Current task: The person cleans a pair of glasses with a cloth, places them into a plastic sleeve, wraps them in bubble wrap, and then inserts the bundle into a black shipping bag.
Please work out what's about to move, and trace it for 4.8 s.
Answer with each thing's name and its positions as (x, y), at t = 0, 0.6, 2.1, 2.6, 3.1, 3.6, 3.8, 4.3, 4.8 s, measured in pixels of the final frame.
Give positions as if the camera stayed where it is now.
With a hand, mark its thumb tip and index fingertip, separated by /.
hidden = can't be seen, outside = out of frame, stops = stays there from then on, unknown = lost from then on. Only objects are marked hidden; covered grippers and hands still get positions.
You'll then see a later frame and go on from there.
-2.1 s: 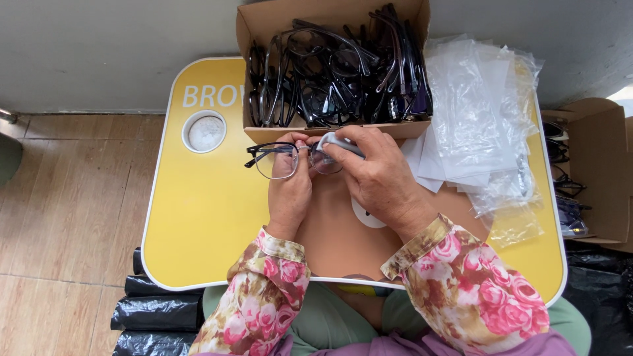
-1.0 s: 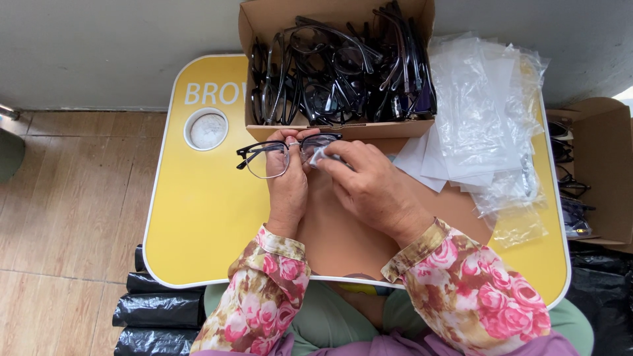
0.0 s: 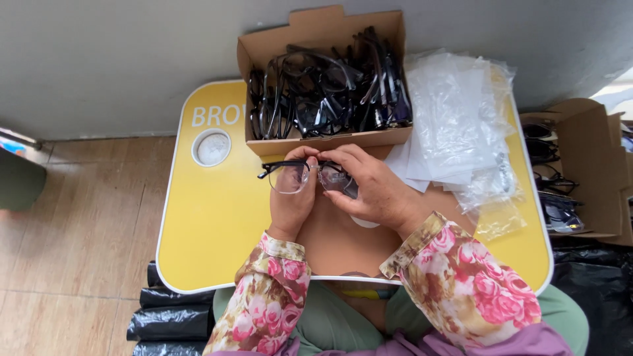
black half-rim glasses: (310, 175) (336, 219) (343, 220) stops
clear plastic sleeve: hidden hidden hidden hidden (441, 150) (438, 154) (418, 159) (294, 158) (206, 185)
left hand: (312, 159)/(314, 152) (296, 213)/(297, 189) (418, 210)/(429, 194) (434, 195)/(441, 175) (431, 198)/(435, 180) (408, 186)/(422, 182) (370, 180)/(382, 169) (238, 182)/(214, 178) (209, 220)/(205, 218)
right hand: (325, 192)/(320, 152) (350, 226)/(346, 194) (482, 139)/(492, 122) (479, 139)/(485, 122) (485, 137)/(480, 128) (495, 140)/(484, 125) (484, 141)/(472, 129) (451, 153)/(452, 140) (434, 162)/(427, 155)

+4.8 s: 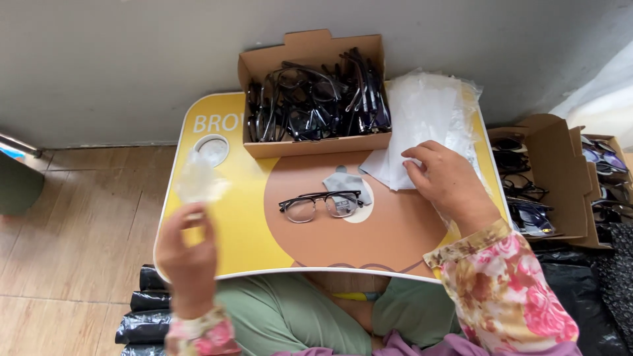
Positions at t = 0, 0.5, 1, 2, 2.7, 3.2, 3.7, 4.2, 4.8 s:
black half-rim glasses: (320, 205) (320, 202) (330, 179) (325, 165) (324, 171) (324, 172) (320, 177) (322, 181) (322, 184)
clear plastic sleeve: (201, 178) (245, 189) (260, 216) (260, 211) (246, 190) (244, 184) (247, 172) (250, 174) (256, 175)
left hand: (202, 211)/(198, 208) (279, 204)/(285, 171) (297, 197)/(286, 190) (289, 194)/(288, 179) (301, 199)/(290, 198) (288, 198)/(285, 193) (287, 197)/(280, 191) (292, 196)/(285, 192) (300, 197)/(294, 193)
right hand: (409, 163)/(404, 157) (331, 211)/(333, 190) (341, 184)/(344, 177) (342, 174)/(338, 160) (337, 178)/(333, 164) (336, 179)/(333, 167) (333, 182)/(328, 173) (331, 185)/(329, 179) (329, 184)/(331, 185)

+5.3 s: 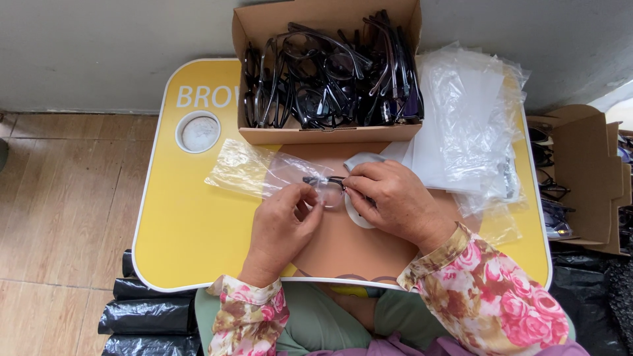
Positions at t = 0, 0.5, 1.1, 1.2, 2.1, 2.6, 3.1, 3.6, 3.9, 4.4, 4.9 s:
black half-rim glasses: (340, 191) (336, 197) (337, 203) (335, 203) (317, 205) (290, 200) (284, 198) stops
clear plastic sleeve: (267, 174) (273, 195) (271, 197) (271, 198) (277, 195) (290, 198) (294, 198) (299, 199) (294, 192) stops
left hand: (321, 204)/(315, 198) (332, 223)/(321, 174) (336, 221)/(324, 174) (336, 220)/(324, 174) (340, 224)/(330, 179) (347, 231)/(341, 188) (360, 242)/(353, 193) (294, 190)/(285, 165) (351, 242)/(343, 214) (360, 251)/(351, 215) (361, 250)/(348, 217)
right hand: (346, 188)/(349, 189) (344, 194)/(345, 194) (359, 201)/(362, 186) (365, 206)/(370, 192) (357, 210)/(341, 187) (340, 217)/(336, 165) (334, 213)/(329, 161) (357, 190)/(346, 191) (347, 190)/(350, 183) (357, 180)/(352, 168) (351, 188)/(355, 186)

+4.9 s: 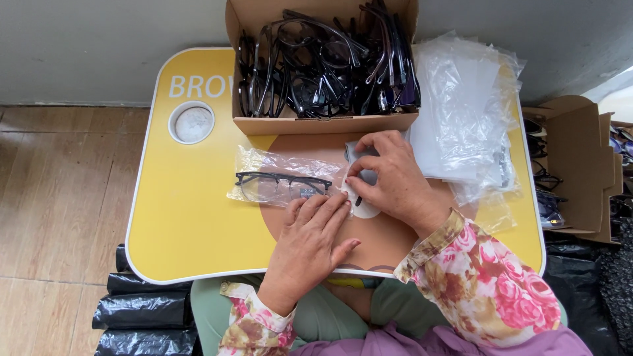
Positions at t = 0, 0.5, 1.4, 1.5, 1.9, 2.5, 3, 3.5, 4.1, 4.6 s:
small grey cleaning cloth: (360, 158) (367, 145) stops
left hand: (359, 240)/(346, 207) (361, 242)/(349, 204) (362, 242)/(346, 191) (362, 243)/(346, 193) (361, 242)/(345, 192) (361, 241)/(345, 203) (362, 243)/(345, 204) (362, 244)/(344, 210) (362, 245)/(345, 214) (361, 241)/(344, 219)
right hand: (348, 178)/(352, 176) (364, 156)/(363, 151) (351, 175)/(343, 173) (352, 177)/(348, 176) (352, 179)/(352, 179) (347, 181)/(351, 183) (358, 174)/(349, 171) (350, 173)/(350, 175) (356, 169)/(353, 171) (347, 172)/(346, 171)

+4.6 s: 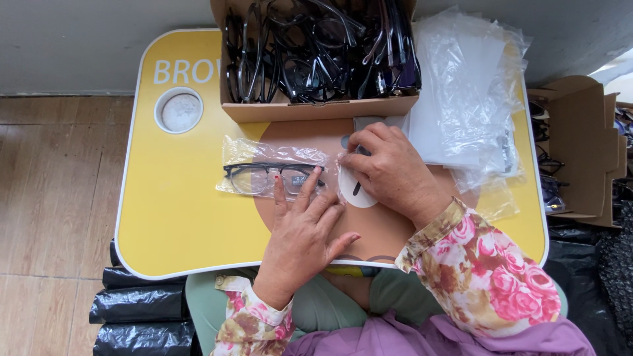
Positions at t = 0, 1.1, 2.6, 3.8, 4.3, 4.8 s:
clear plastic sleeve: (280, 171) (294, 177) (286, 178) stops
black bubble wrap sheet: hidden hidden outside (618, 292) (434, 267) (337, 222)
left hand: (359, 232)/(341, 209) (382, 255)/(362, 206) (621, 323)/(628, 305) outside (392, 277)/(420, 226) (270, 186)/(237, 137)
right hand: (344, 160)/(342, 159) (356, 163)/(350, 163) (593, 291)/(622, 282) outside (512, 293)/(507, 268) (377, 194)/(379, 188)

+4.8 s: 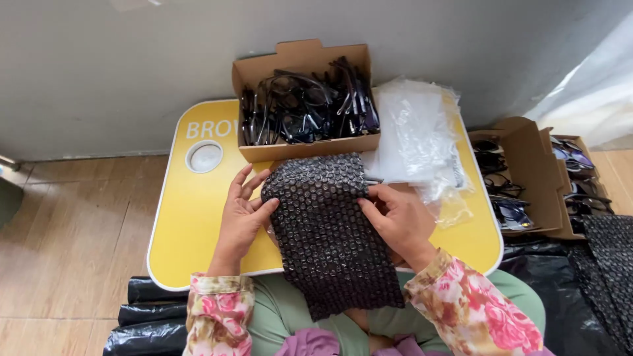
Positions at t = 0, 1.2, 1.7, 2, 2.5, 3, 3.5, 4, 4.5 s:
black half-rim glasses: hidden hidden (346, 210) (338, 210) (344, 208) (434, 175) (312, 207) stops
clear plastic sleeve: (288, 202) (288, 202) (344, 204) (336, 205) (344, 208) (441, 179) (314, 208) (314, 206) (317, 202)
black bubble wrap sheet: (329, 229) (325, 228) (292, 222) (285, 231) (285, 229) (313, 218) (315, 216) stops
left hand: (275, 203)/(250, 167) (271, 204)/(251, 176) (238, 212)/(217, 185) (219, 223)/(209, 211) (233, 216)/(228, 204) (281, 175)/(284, 159) (272, 162)/(285, 153) (290, 187)/(282, 152) (284, 180)/(278, 154)
right hand: (358, 201)/(359, 197) (358, 205)/(363, 207) (345, 225)/(340, 192) (346, 223)/(338, 191) (362, 215)/(361, 206) (475, 183)/(480, 180) (336, 198)/(335, 193) (338, 197)/(335, 190) (349, 177)/(352, 162)

